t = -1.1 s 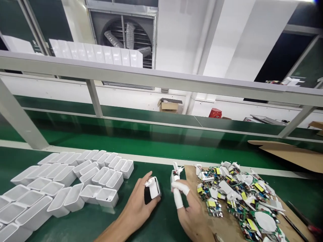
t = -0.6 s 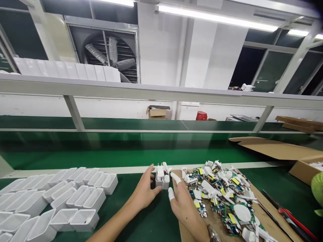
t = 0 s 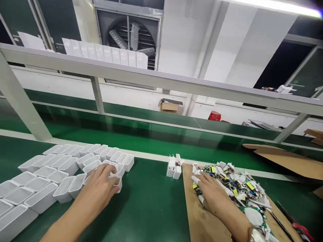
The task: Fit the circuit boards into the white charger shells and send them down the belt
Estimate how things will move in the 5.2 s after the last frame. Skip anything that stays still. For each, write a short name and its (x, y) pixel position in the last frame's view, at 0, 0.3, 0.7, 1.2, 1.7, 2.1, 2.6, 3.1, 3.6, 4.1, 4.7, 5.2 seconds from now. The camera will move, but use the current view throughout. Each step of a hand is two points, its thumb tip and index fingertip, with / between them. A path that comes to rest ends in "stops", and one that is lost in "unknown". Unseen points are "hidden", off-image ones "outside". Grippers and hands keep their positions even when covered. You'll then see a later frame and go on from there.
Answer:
white charger shell: (116, 184) (135, 189) (142, 189) (140, 185) (151, 183) (153, 188) (153, 188) (155, 189) (155, 190) (156, 190) (156, 191) (161, 190)
circuit board with white plug cap: (199, 193) (205, 203) (163, 215) (161, 204) (165, 187) (166, 186) (161, 188) stops
left hand: (118, 182)/(117, 186) (136, 187)/(136, 194) (143, 201)/(143, 201) (139, 198)/(142, 186) (144, 196)/(147, 168) (153, 203)/(156, 173) (150, 192)/(159, 175) (151, 192)/(161, 176) (152, 193)/(162, 177) (155, 195)/(163, 178) (155, 197)/(162, 179) (157, 199)/(164, 179)
right hand: (206, 197)/(193, 180) (199, 186)/(192, 180) (169, 227)/(161, 193) (170, 210)/(160, 190) (171, 194)/(171, 178) (171, 192)/(174, 176) (171, 198)/(166, 179) (171, 201)/(167, 178) (171, 198)/(167, 175) (171, 198)/(168, 176) (172, 198)/(168, 176) (169, 196)/(166, 179)

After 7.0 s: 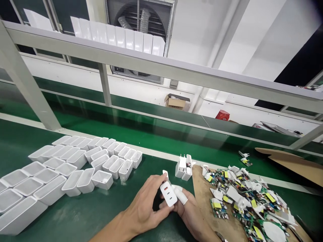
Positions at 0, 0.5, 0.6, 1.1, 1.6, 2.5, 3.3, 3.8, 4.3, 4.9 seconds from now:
white charger shell: (169, 194) (168, 166) (173, 166) (174, 169) stops
white charger shell: (136, 159) (136, 159) (136, 159) (139, 156) (159, 189) (161, 196) (159, 190) (161, 191) stops
circuit board with white plug cap: (219, 208) (219, 208) (219, 208) (219, 208) (220, 207) (183, 197) (167, 192) stops
left hand: (166, 200)/(167, 175) (169, 173)/(170, 164) (172, 174)/(174, 160) (147, 158)/(146, 162) (151, 191)/(158, 199) (158, 216)/(165, 177) (156, 195)/(164, 169) (157, 195)/(165, 170) (159, 197)/(166, 171) (160, 197)/(167, 171)
right hand: (177, 188)/(164, 190) (178, 204)/(171, 195) (179, 204)/(172, 196) (177, 207)/(170, 198) (224, 221)/(224, 225) (194, 206)/(188, 190) (178, 203)/(173, 190) (180, 203)/(174, 188) (180, 202)/(175, 187) (180, 203)/(176, 186)

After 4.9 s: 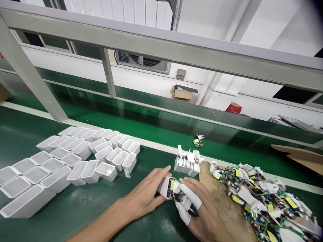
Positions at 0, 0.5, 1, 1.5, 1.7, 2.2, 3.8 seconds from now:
white charger shell: (166, 188) (167, 189) (170, 190) (174, 194) (173, 194) (169, 193) (180, 165)
circuit board with white plug cap: (198, 143) (198, 143) (198, 143) (198, 143) (198, 143) (198, 143) (162, 130)
left hand: (164, 193)/(171, 167) (167, 196)/(173, 168) (167, 194)/(170, 167) (167, 188)/(167, 163) (165, 185)/(167, 164) (170, 211)/(167, 162) (163, 135)/(162, 126)
right hand: (185, 201)/(181, 184) (184, 200)/(180, 185) (178, 199)/(172, 188) (180, 201)/(171, 195) (181, 203)/(172, 193) (176, 196)/(171, 187) (198, 186)/(194, 177)

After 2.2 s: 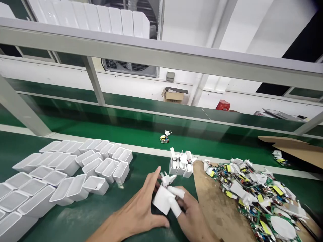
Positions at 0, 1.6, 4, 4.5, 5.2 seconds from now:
white charger shell: (163, 200) (172, 169) hidden hidden hidden
circuit board with white plug cap: (165, 138) (152, 135) (165, 190) (166, 201) (177, 190)
batch of white chargers: (181, 165) (181, 165) (163, 127) (134, 123) (134, 123)
white charger shell: (121, 172) (121, 172) hidden (121, 174) (162, 181)
left hand: (166, 219)/(159, 168) (154, 140)/(153, 131) (165, 125)/(154, 118) (120, 166)/(115, 161) (162, 198)/(163, 191)
right hand: (170, 202)/(166, 193) (192, 188)/(186, 180) unknown

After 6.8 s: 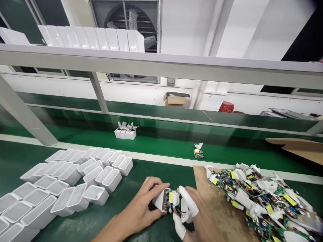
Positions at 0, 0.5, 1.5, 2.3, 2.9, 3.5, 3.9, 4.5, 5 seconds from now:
white charger shell: (161, 200) (162, 200) (163, 204) (169, 201) (167, 203) (183, 185) (183, 193) (179, 181) (187, 170)
circuit board with white plug cap: (198, 153) (198, 153) (198, 153) (198, 153) (198, 153) (161, 167) (152, 184) stops
left hand: (160, 207)/(170, 186) (162, 207)/(171, 186) (166, 214)/(173, 191) (166, 214)/(160, 174) (157, 169)/(160, 158) (161, 168)/(160, 156) (180, 209)/(181, 180) (179, 191)/(179, 167) (181, 176)/(179, 153)
right hand: (184, 211)/(179, 188) (184, 211)/(178, 189) (179, 217)/(175, 193) (177, 211)/(165, 205) (178, 213)/(168, 203) (194, 193)/(189, 181) (194, 199)/(181, 193) (190, 193)/(188, 180) (193, 202)/(186, 192)

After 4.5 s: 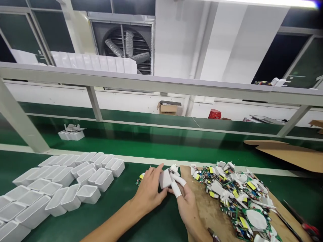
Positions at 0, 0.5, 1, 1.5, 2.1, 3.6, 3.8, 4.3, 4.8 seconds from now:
white charger shell: (166, 179) (174, 169) stops
circuit board with white plug cap: (141, 179) (141, 179) (141, 179) (139, 184) (148, 192) (148, 188) (149, 187) (149, 186) (144, 192)
white charger shell: (118, 167) (118, 167) (121, 166) (132, 189) (142, 191) (146, 195) (147, 195) (147, 194) (149, 197)
left hand: (164, 186)/(165, 165) (167, 174)/(167, 154) (121, 172)/(122, 176) (129, 200)/(131, 185) (137, 203)/(139, 173) (142, 199)/(147, 174) (142, 200)/(147, 174) (143, 199)/(147, 174) (146, 207)/(150, 177)
right hand: (172, 184)/(173, 176) (174, 191)/(169, 183) (167, 196)/(161, 187) (152, 191)/(140, 179) (165, 198)/(159, 184) (164, 200)/(156, 182) (165, 200)/(158, 182) (164, 199)/(157, 182) (161, 201)/(154, 188)

